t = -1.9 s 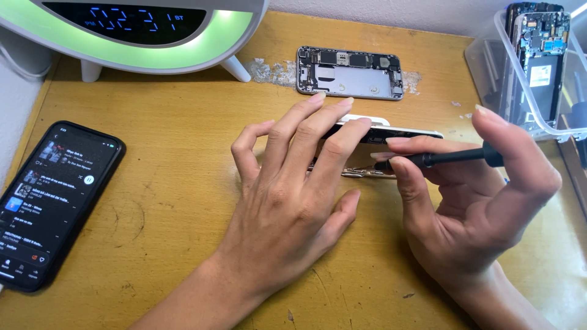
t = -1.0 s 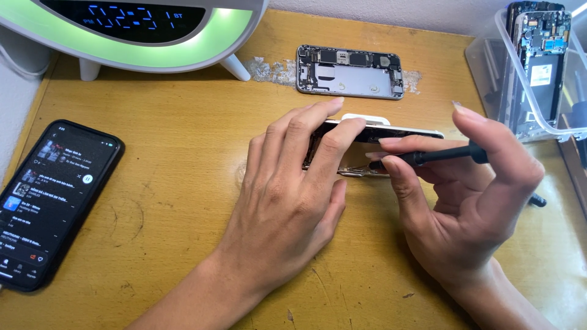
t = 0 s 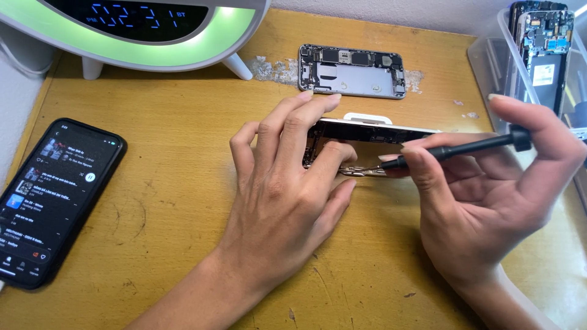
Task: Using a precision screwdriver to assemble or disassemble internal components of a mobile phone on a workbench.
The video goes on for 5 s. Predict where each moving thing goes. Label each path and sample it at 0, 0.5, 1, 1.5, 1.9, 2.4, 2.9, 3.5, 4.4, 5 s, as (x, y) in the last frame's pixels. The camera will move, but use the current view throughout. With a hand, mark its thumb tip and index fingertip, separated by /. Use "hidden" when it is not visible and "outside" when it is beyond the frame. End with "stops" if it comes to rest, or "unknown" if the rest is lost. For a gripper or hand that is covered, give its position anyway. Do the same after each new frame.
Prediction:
black precision screwdriver with round cap: (451, 151) (447, 151) (448, 151) (448, 148) (439, 149) (436, 148) (407, 138) (387, 135) (386, 136) (381, 140)
left hand: (346, 181)/(342, 161) (347, 173)/(338, 177) (347, 172)/(338, 176) (342, 177)/(345, 156) (334, 178)/(343, 141) (336, 173)/(344, 138) (328, 172)/(342, 141) (326, 173)/(342, 138) stops
right hand: (406, 139)/(494, 113) (405, 141)/(491, 112) (404, 141)/(489, 111) (406, 136)/(488, 110) (398, 139)/(474, 113) (395, 140)/(469, 110) (435, 117)/(449, 57) (377, 98)/(395, 62) (379, 107)/(398, 51) (364, 107)/(386, 57)

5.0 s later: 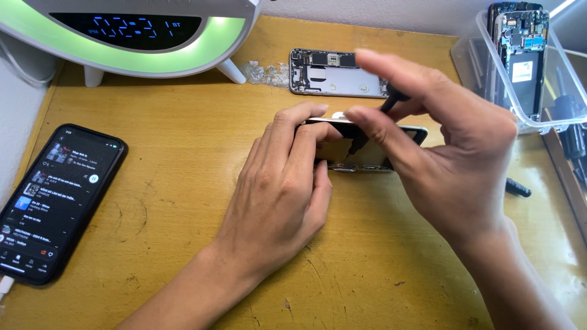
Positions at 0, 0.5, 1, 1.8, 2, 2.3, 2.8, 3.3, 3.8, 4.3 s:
black precision screwdriver with round cap: (365, 137) (365, 132) (376, 126) (410, 104) (415, 101) (378, 109) (415, 111) (450, 254) (376, 226) (395, 205)
gold opened phone housing: (359, 146) (359, 145) (359, 145) (362, 155) (347, 139) (329, 110) (346, 81) (320, 85) (334, 76) (375, 48)
silver opened phone housing: (341, 73) (341, 73) (341, 73) (341, 73) (341, 73) (353, 128) (377, 128) (404, 303) (340, 288) (358, 270)
left hand: (317, 165)/(333, 134) (319, 163)/(334, 135) (319, 161)/(335, 139) (308, 149)/(325, 136) (296, 136)/(299, 119) (281, 118)/(279, 101) (316, 93)/(311, 62) (293, 89)/(297, 67) (312, 84)/(306, 58) (319, 169)/(337, 145)
right hand: (349, 107)/(366, 61) (358, 101)/(376, 54) (367, 94)/(390, 61) (503, 70)/(469, 54) (394, 144)/(394, 115) (361, 142)/(369, 136) (388, 141)/(395, 139) (414, 295)/(424, 279) (350, 267)/(364, 256) (360, 238)/(371, 216)

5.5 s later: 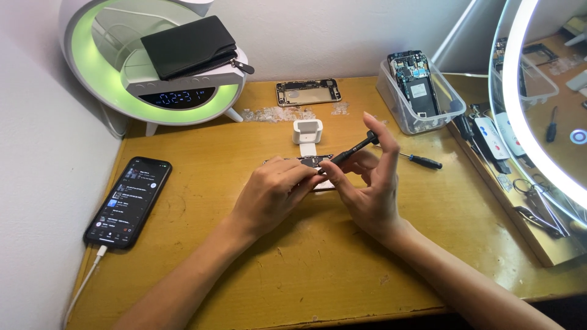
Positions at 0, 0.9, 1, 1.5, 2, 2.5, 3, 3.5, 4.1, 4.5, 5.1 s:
black precision screwdriver with round cap: (347, 154) (339, 144) (336, 143) (331, 143) (370, 112) (362, 121) (361, 126) (358, 128) (359, 128) (356, 136) (347, 135)
silver opened phone housing: (307, 172) (292, 165) (292, 165) (290, 161) (307, 161) (307, 162) (304, 162) (298, 160) stops
left hand: (315, 176)/(316, 180) (321, 181)/(314, 186) (321, 181)/(314, 185) (320, 175)/(317, 180) (307, 168)/(305, 166) (309, 174)/(301, 153) (323, 192)/(303, 153) (322, 190)/(301, 150) (321, 188)/(300, 150) (317, 188)/(303, 155) (315, 189)/(304, 154)
right hand: (324, 165)/(370, 117) (326, 150)/(313, 133) (320, 153)/(309, 135) (313, 159)/(349, 129) (361, 119)/(362, 98) (352, 124)/(357, 123) (349, 128)/(357, 126) (346, 129)/(354, 128) (344, 132)/(354, 128) (332, 147)/(343, 135) (331, 145)/(354, 105)

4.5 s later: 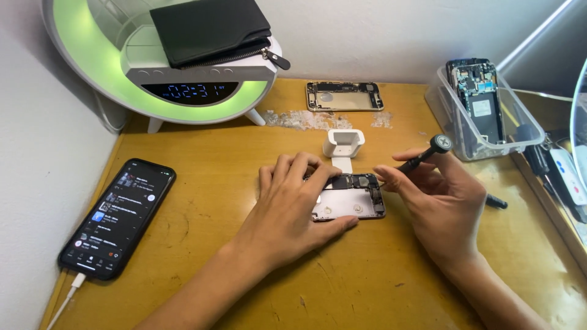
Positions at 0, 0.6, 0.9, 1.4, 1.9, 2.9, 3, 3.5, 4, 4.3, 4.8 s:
black precision screwdriver with round cap: (414, 163) (408, 164) (411, 162) (413, 161) (411, 163) (410, 162) (410, 161) (419, 156) (425, 151) stops
left hand: (354, 223)/(339, 178) (353, 225)/(340, 176) (353, 225)/(342, 180) (353, 227)/(344, 174) (354, 224)/(342, 162) (352, 224)/(351, 174) (352, 223)/(349, 173) (354, 225)/(348, 173) (354, 230)/(350, 173) (388, 247)/(390, 182) (382, 243)/(389, 189)
right hand: (380, 173)/(395, 159) (382, 173)/(426, 127) (393, 172)/(431, 124) (387, 168)/(431, 123) (386, 172)/(429, 126) (383, 173)/(428, 123) (393, 175)/(428, 121) (394, 165)/(441, 116) (398, 161)/(444, 113) (401, 157)/(449, 112) (403, 156)/(449, 113)

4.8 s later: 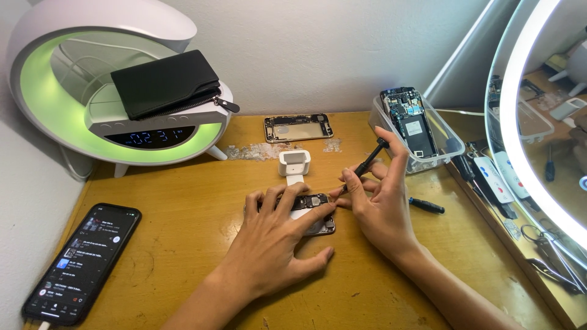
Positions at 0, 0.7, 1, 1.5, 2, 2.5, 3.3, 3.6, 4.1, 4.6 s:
black precision screwdriver with round cap: (361, 168) (353, 180) (350, 180) (345, 186) (339, 192) (338, 193) (339, 190) (340, 189) (340, 188) (349, 185)
left hand: (331, 254)/(334, 204) (318, 236)/(309, 198) (319, 237)/(308, 199) (318, 236)/(308, 201) (317, 236)/(308, 199) (316, 239)/(295, 179) (308, 239)/(294, 182) (306, 240)/(295, 183) (307, 240)/(296, 189) (309, 241)/(302, 199)
right hand: (341, 174)/(373, 135) (330, 193)/(357, 150) (328, 195)/(355, 149) (323, 204)/(352, 157) (322, 203)/(340, 162) (325, 207)/(338, 164) (327, 202)/(339, 161) (324, 202)/(344, 157) (330, 202)/(345, 155) (334, 189)/(359, 152)

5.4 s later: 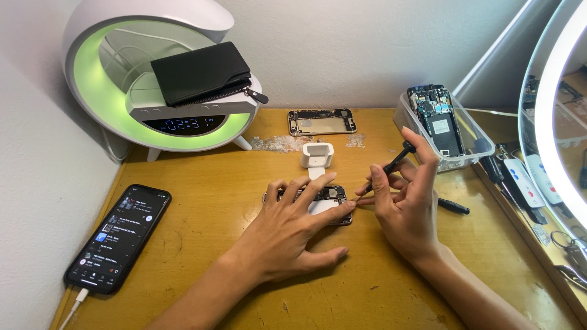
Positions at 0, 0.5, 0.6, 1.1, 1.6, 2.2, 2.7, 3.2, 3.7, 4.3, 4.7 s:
black precision screwdriver with round cap: (386, 171) (387, 170) (387, 170) (383, 178) (373, 181) (363, 190) (358, 193) (360, 184) (361, 185) (361, 187) (375, 178)
left hand: (347, 256)/(356, 202) (344, 253)/(357, 201) (344, 252)/(357, 201) (344, 246)/(340, 188) (341, 243)/(334, 186) (340, 242)/(332, 188) (340, 241)/(338, 187) (340, 243)/(337, 187) (341, 241)/(333, 188) (337, 230)/(334, 191) (337, 230)/(334, 190)
right hand: (371, 171)/(401, 135) (371, 171)/(401, 134) (371, 171)/(400, 135) (364, 182)/(392, 145) (352, 191)/(381, 151) (341, 200)/(369, 162) (340, 206)/(360, 167) (347, 198)/(363, 153) (347, 198)/(364, 152) (356, 203)/(365, 153) (354, 192)/(387, 140)

